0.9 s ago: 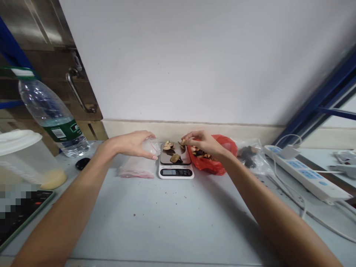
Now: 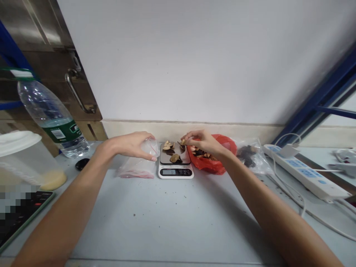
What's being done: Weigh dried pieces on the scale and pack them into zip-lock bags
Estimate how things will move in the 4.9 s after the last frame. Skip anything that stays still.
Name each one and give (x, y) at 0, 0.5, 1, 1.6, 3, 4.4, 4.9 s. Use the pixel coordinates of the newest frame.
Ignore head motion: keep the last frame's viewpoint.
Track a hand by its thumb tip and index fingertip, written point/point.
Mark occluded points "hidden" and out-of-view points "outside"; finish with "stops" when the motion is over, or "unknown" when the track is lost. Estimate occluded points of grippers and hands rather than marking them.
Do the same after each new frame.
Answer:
bunch of brown dried slices: (175, 152) (175, 153) (174, 153) (176, 151) (177, 154) (177, 151) (171, 140)
left hand: (157, 159)/(153, 140) (157, 158)/(155, 140) (156, 159)/(154, 141) (163, 162)/(160, 145) (168, 155)/(163, 146) (169, 152)/(164, 138) (172, 151)/(167, 136)
right hand: (183, 143)/(184, 145) (181, 146)/(177, 146) (168, 155)/(162, 150) (171, 150)/(167, 144) (179, 148)/(170, 146) (180, 151)/(173, 148) (167, 134)/(169, 131)

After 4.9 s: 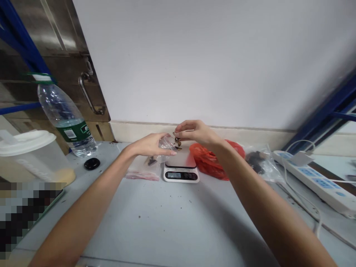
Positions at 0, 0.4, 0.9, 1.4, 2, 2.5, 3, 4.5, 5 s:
clear zip-lock bag: (157, 154) (158, 153) (169, 145) (190, 147) (187, 153) (193, 145) (282, 125) (252, 148) (252, 148)
bunch of brown dried slices: (178, 143) (176, 144) (167, 152) (192, 154) (186, 162) (190, 152) (279, 126) (250, 146) (250, 146)
left hand: (179, 154)/(173, 139) (177, 150)/(172, 134) (175, 127)/(175, 120) (186, 131)/(179, 131) (187, 134)/(187, 138) (185, 126)/(183, 130) (223, 140)/(226, 138) (204, 161)/(207, 163) (201, 163)/(205, 165)
right hand: (174, 136)/(176, 133) (171, 132)/(175, 134) (183, 134)/(179, 133) (190, 133)/(197, 132) (181, 138)/(189, 142) (208, 134)/(220, 139) (294, 126)/(272, 128) (208, 165)/(209, 157) (204, 162)/(208, 158)

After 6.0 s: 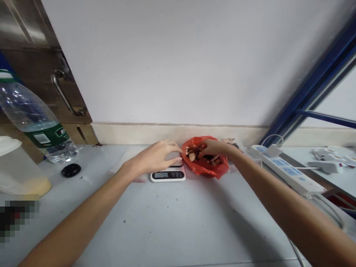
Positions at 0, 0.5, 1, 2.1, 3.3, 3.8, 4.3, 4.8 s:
clear zip-lock bag: hidden hidden hidden hidden hidden (129, 170) (152, 152) (160, 142)
bunch of brown dried slices: (204, 151) (208, 145) (169, 149) (168, 159) stops
left hand: (181, 158)/(185, 157) (172, 154)/(175, 152) (154, 160)/(155, 155) (157, 179)/(165, 177) (187, 138)/(191, 131) (123, 172)/(128, 172) (157, 143)/(152, 137) (165, 156)/(168, 127)
right hand: (199, 158)/(197, 157) (205, 152)/(199, 147) (168, 156)/(161, 149) (183, 146)/(174, 144) (204, 140)/(200, 138) (191, 144)/(185, 139) (160, 148)/(161, 155) (157, 139)/(164, 142)

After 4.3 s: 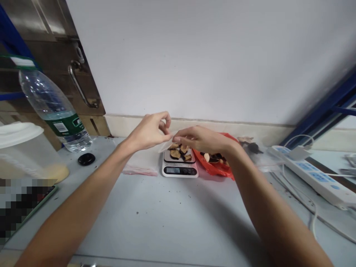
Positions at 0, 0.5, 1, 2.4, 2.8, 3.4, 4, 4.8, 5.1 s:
clear zip-lock bag: (166, 145) (175, 135) (151, 154) hidden hidden (153, 151) (154, 152) (171, 143) (181, 144)
bunch of brown dried slices: (180, 153) (180, 153) (180, 151) (180, 152) (181, 149) (178, 149) (175, 145) (169, 157) (182, 159)
left hand: (171, 136)/(167, 130) (179, 150)/(183, 120) (166, 157)/(169, 139) unknown
right hand: (174, 142)/(175, 149) (172, 131)/(179, 136) (190, 157)/(179, 152) (183, 155)/(178, 151) (183, 150)/(184, 144) (183, 141)/(176, 135) (180, 147)/(175, 144) (184, 132)/(183, 127) (184, 131)/(192, 130)

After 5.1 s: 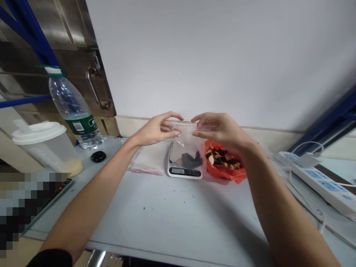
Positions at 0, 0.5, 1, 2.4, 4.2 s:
clear zip-lock bag: (187, 145) (181, 147) (184, 146) (273, 151) (272, 159)
bunch of brown dried slices: (188, 159) (180, 160) (181, 158) (259, 152) hidden
left hand: (181, 135)/(184, 120) (182, 129)/(177, 132) (181, 126)/(176, 130) (235, 152)/(233, 156) (211, 167)/(210, 176)
right hand: (191, 133)/(198, 132) (192, 136)/(193, 132) (190, 131)/(194, 136) (260, 156)/(252, 141) (224, 164)/(220, 161)

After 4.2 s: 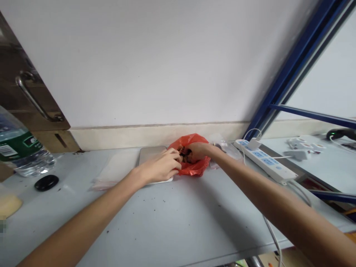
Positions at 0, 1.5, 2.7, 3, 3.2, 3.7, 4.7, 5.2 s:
clear zip-lock bag: hidden (114, 176) (114, 176) (114, 176) (114, 176) (113, 175) (146, 153) (138, 144)
bunch of brown dried slices: (186, 154) (145, 159) stops
left hand: (178, 169)/(178, 178) (139, 164)/(143, 156) (119, 186)/(125, 176) (117, 184)/(124, 176) (113, 181)/(121, 176) (111, 175)/(118, 176) (146, 139)/(142, 124) (139, 159)/(139, 133)
right hand: (192, 162)/(188, 160) (145, 152)/(150, 146) (179, 169)/(176, 166) (187, 159)/(182, 157) (192, 151)/(186, 150) (186, 156)/(183, 154) (148, 140)/(145, 138) (145, 138)/(148, 136)

